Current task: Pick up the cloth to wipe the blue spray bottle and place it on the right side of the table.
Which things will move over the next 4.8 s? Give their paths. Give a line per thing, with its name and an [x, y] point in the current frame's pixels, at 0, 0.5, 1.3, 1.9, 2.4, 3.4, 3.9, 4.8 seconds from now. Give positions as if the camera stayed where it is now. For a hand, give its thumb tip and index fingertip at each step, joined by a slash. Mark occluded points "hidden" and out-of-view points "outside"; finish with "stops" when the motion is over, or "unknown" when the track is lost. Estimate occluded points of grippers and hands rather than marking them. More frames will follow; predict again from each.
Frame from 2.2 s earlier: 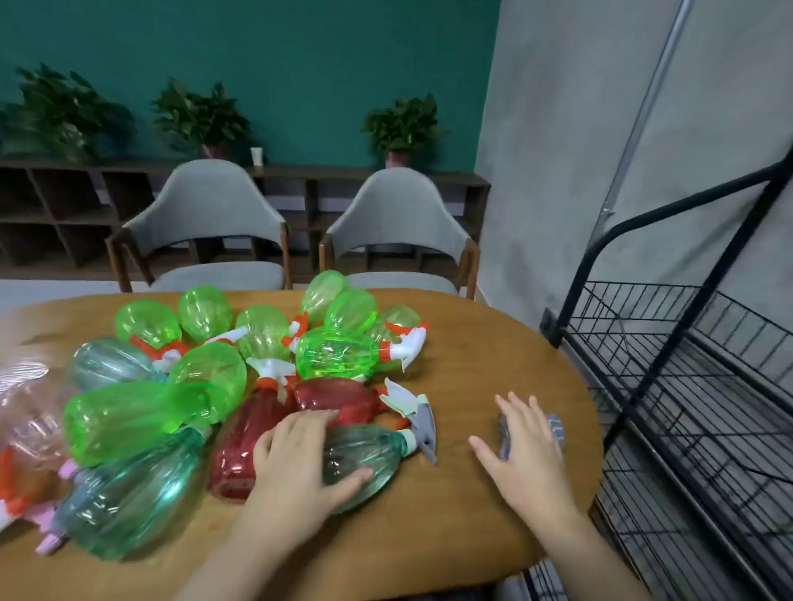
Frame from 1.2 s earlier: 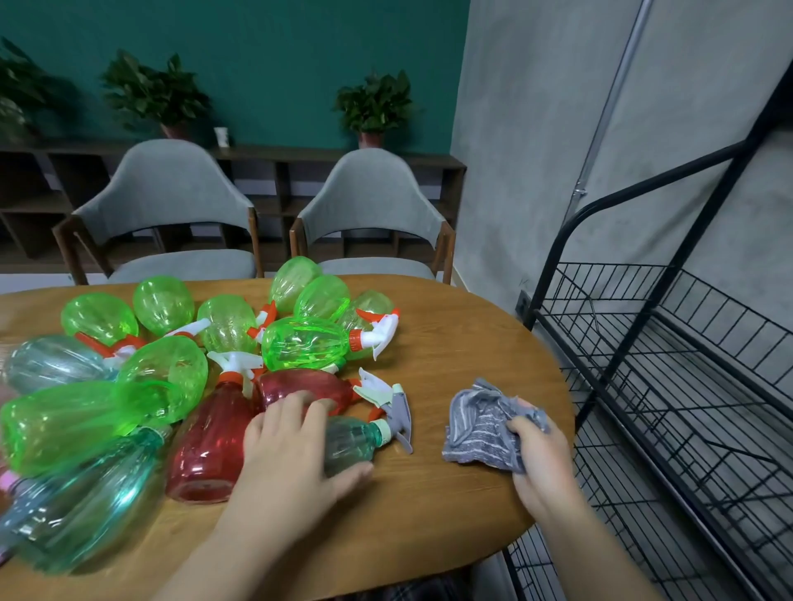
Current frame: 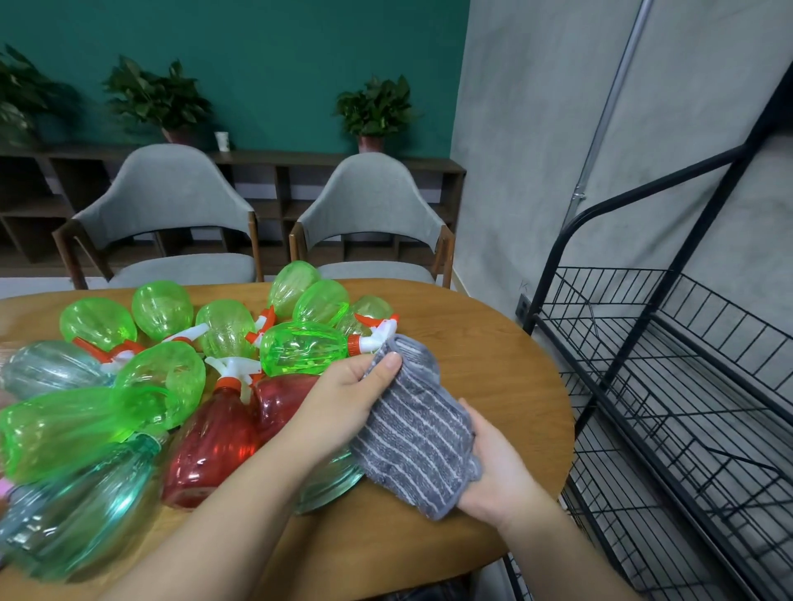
grey striped cloth: [415, 427] [426, 439] [486, 451] [501, 475] [493, 475] [467, 470] [454, 406] [475, 431]
blue-teal spray bottle with grey trigger: [328, 480] [328, 480] [328, 480] [328, 480] [328, 480] [328, 480] [328, 480] [343, 471]
left hand: [402, 354]/[408, 387] [421, 374]/[435, 383] [433, 393]/[433, 401] [458, 491]/[457, 465] [421, 459]/[434, 436] [471, 436]/[456, 444] [417, 355]/[454, 391] [354, 488]/[342, 400]
right hand: [453, 394]/[407, 409] [423, 413]/[415, 411] [509, 405]/[504, 411] [541, 472]/[526, 448] [542, 449]/[527, 440] [499, 449]/[503, 455] [418, 434]/[439, 391] [481, 422]/[471, 418]

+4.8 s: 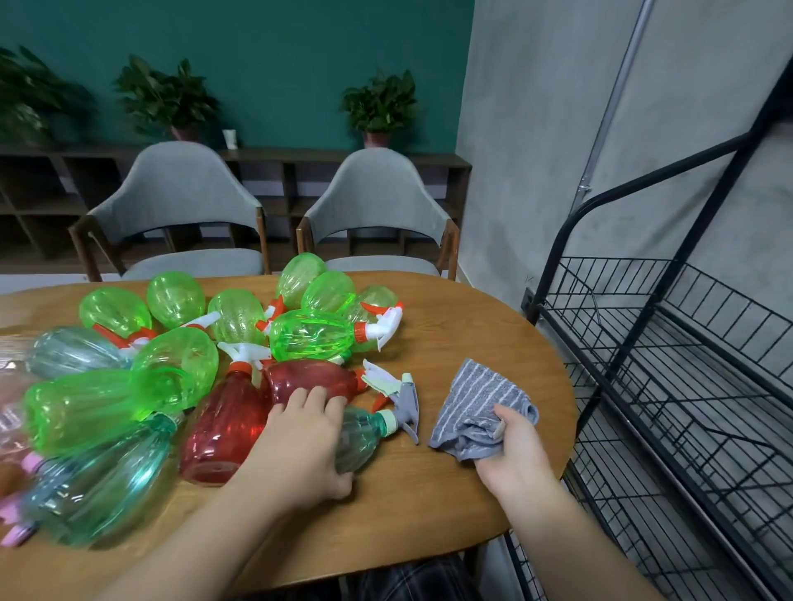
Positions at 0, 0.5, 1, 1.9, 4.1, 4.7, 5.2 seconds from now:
grey striped cloth: [477, 411] [402, 389] [381, 346] [318, 313] [389, 358] [309, 335] [331, 386]
blue-teal spray bottle with grey trigger: [351, 439] [326, 370] [285, 344] [263, 351] [271, 345] [268, 364] [243, 346]
left hand: [360, 465]/[349, 383] [375, 409]/[326, 356] [330, 377]/[328, 366] [323, 351]/[322, 326] [292, 353]/[311, 348] [278, 339]/[331, 340] [277, 320]/[318, 339]
right hand: [484, 405]/[474, 401] [388, 389]/[366, 385] [364, 340]/[342, 342] [324, 325]/[296, 281] [403, 318]/[372, 320] [329, 364]/[285, 325] [342, 369]/[324, 361]

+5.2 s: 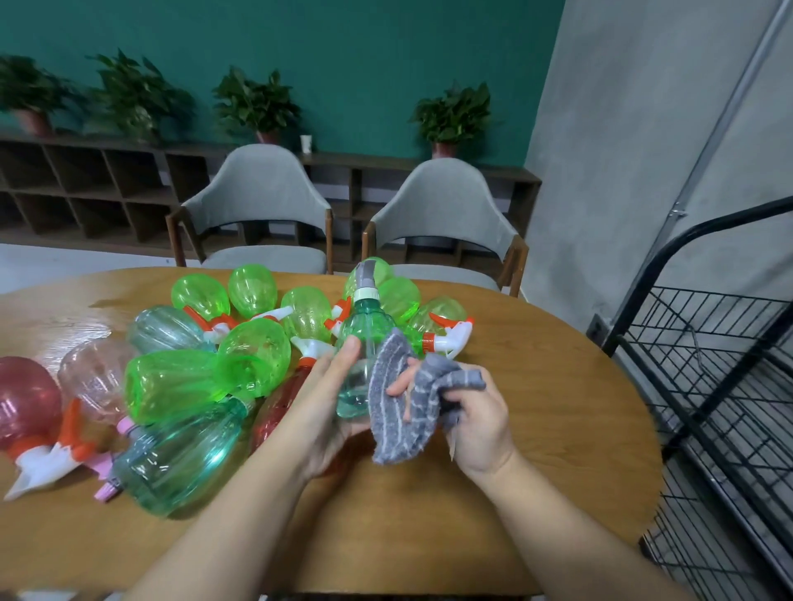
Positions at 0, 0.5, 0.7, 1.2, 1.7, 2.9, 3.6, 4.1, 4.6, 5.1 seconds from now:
grey striped cloth: [409, 399] [412, 299] [396, 320] [389, 385] [463, 322] [456, 356] [400, 380] [458, 348] [410, 358] [479, 392]
blue-teal spray bottle with grey trigger: [363, 353] [383, 367] [379, 376] [375, 333] [383, 371] [376, 362] [379, 337] [386, 368] [396, 393] [383, 368]
left hand: [362, 325]/[393, 347] [373, 351]/[399, 356] [356, 339]/[399, 358] [347, 330]/[402, 347] [365, 351]/[399, 359] [348, 343]/[382, 353] [345, 338]/[410, 348] [369, 357]/[404, 358] [366, 345]/[412, 355] [371, 353]/[403, 359]
right hand: [425, 383]/[401, 371] [396, 320]/[388, 296] [398, 356]/[380, 300] [390, 403]/[366, 394] [459, 321]/[447, 320] [474, 343]/[448, 330] [411, 376]/[389, 388] [470, 331]/[454, 324] [415, 368]/[388, 331] [498, 348]/[496, 371]

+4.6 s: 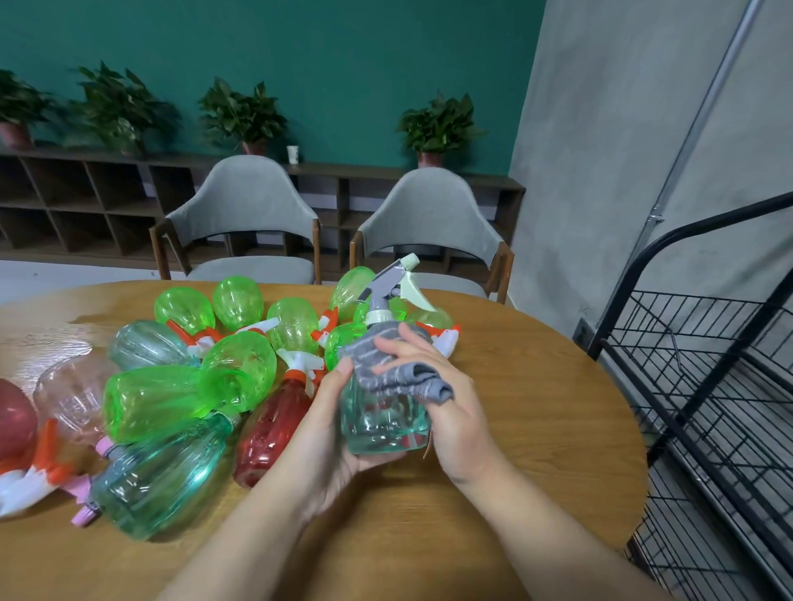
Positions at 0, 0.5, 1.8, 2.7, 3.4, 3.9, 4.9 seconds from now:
grey striped cloth: [394, 368] [463, 400] [461, 338] [458, 370] [392, 365] [415, 420] [413, 445]
blue-teal spray bottle with grey trigger: [382, 403] [368, 379] [370, 374] [368, 378] [377, 399] [357, 363] [377, 344]
left hand: [351, 356]/[397, 364] [355, 364]/[388, 368] [352, 360]/[381, 363] [349, 368]/[381, 368] [354, 368]/[383, 373] [369, 368]/[379, 358] [419, 376]/[375, 334]
right hand: [400, 378]/[371, 341] [481, 356]/[479, 378] [477, 316]/[456, 312] [474, 333]/[448, 336] [387, 383]/[372, 353] [424, 412]/[406, 403] [437, 371]/[384, 374]

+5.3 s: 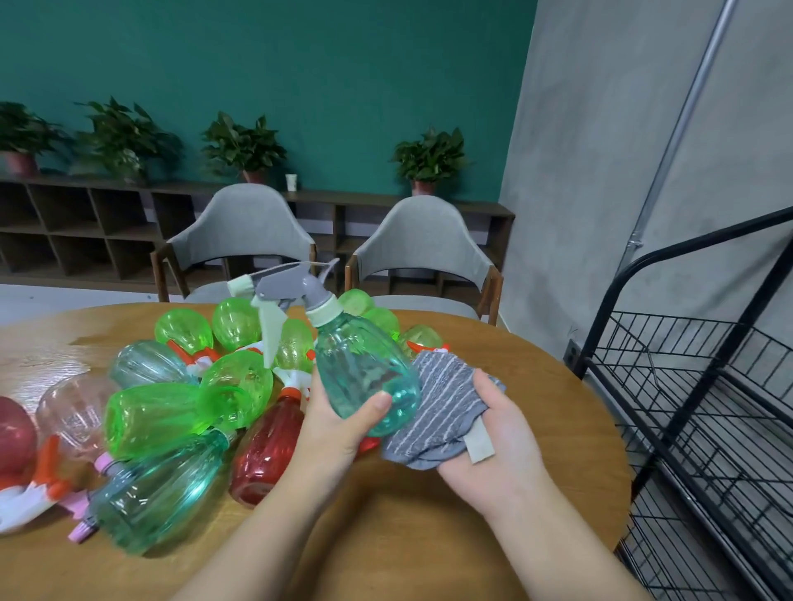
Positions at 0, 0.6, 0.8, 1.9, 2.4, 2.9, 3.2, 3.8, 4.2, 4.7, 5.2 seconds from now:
grey striped cloth: [440, 409] [463, 288] [391, 340] [478, 380] [472, 316] [406, 380] [492, 353] [462, 376] [473, 364] [521, 325] [494, 300]
blue-teal spray bottle with grey trigger: [363, 368] [411, 439] [412, 470] [420, 459] [409, 445] [396, 447] [400, 432] [408, 430] [431, 421] [494, 368] [473, 335]
left hand: [393, 403]/[363, 356] [423, 469]/[419, 411] [429, 481]/[421, 420] [431, 490]/[424, 418] [429, 475]/[410, 408] [428, 452]/[404, 398] [418, 456]/[401, 404] [437, 448]/[403, 394] [459, 465]/[429, 400] [441, 385]/[435, 348] [415, 367]/[421, 338]
right hand: [467, 367]/[417, 368] [438, 295]/[433, 280] [381, 367]/[384, 290] [458, 315]/[445, 350] [449, 324]/[454, 293] [389, 405]/[372, 383] [507, 327]/[493, 347] [461, 348]/[446, 370] [426, 376]/[440, 365] [491, 326]/[507, 334] [475, 307]/[486, 305]

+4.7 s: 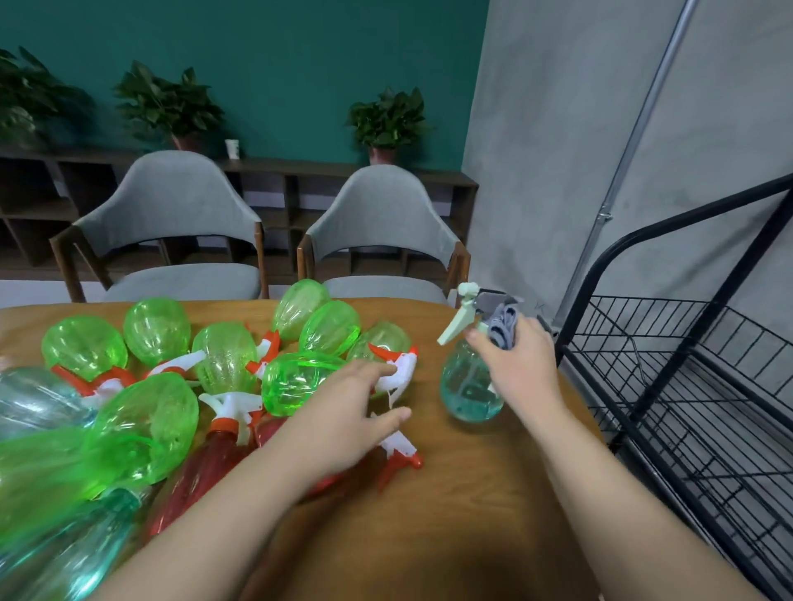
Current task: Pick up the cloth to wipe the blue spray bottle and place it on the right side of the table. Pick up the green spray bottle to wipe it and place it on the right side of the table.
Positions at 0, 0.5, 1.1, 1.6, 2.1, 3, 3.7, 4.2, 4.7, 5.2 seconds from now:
grey striped cloth: [502, 325] [466, 287] [425, 262] [433, 305] [394, 332] [478, 390] [443, 448] [373, 467] [353, 554] [430, 546]
blue-teal spray bottle with grey trigger: [472, 378] [442, 327] [407, 296] [406, 288] stops
green spray bottle with white and orange trigger: [300, 382] [300, 382] [316, 388] [318, 397] [328, 384] [361, 467] [350, 523] [337, 523] [347, 470] [329, 528]
left hand: [411, 408]/[401, 358] [379, 377]/[385, 339] [379, 383]/[385, 363] [369, 397]/[380, 368] [336, 376]/[327, 358] [284, 494]/[275, 454] [312, 586]/[349, 489] [311, 536]/[343, 484] [263, 548]/[356, 495] [293, 582]/[350, 491]
right hand: [467, 327]/[485, 336] [445, 296]/[456, 292] [405, 266]/[418, 270] [435, 281]/[433, 302] [409, 296]/[395, 325] [444, 357]/[446, 361] [416, 443]/[419, 437] [343, 462]/[350, 419] outside/[286, 573] [426, 497]/[404, 501]

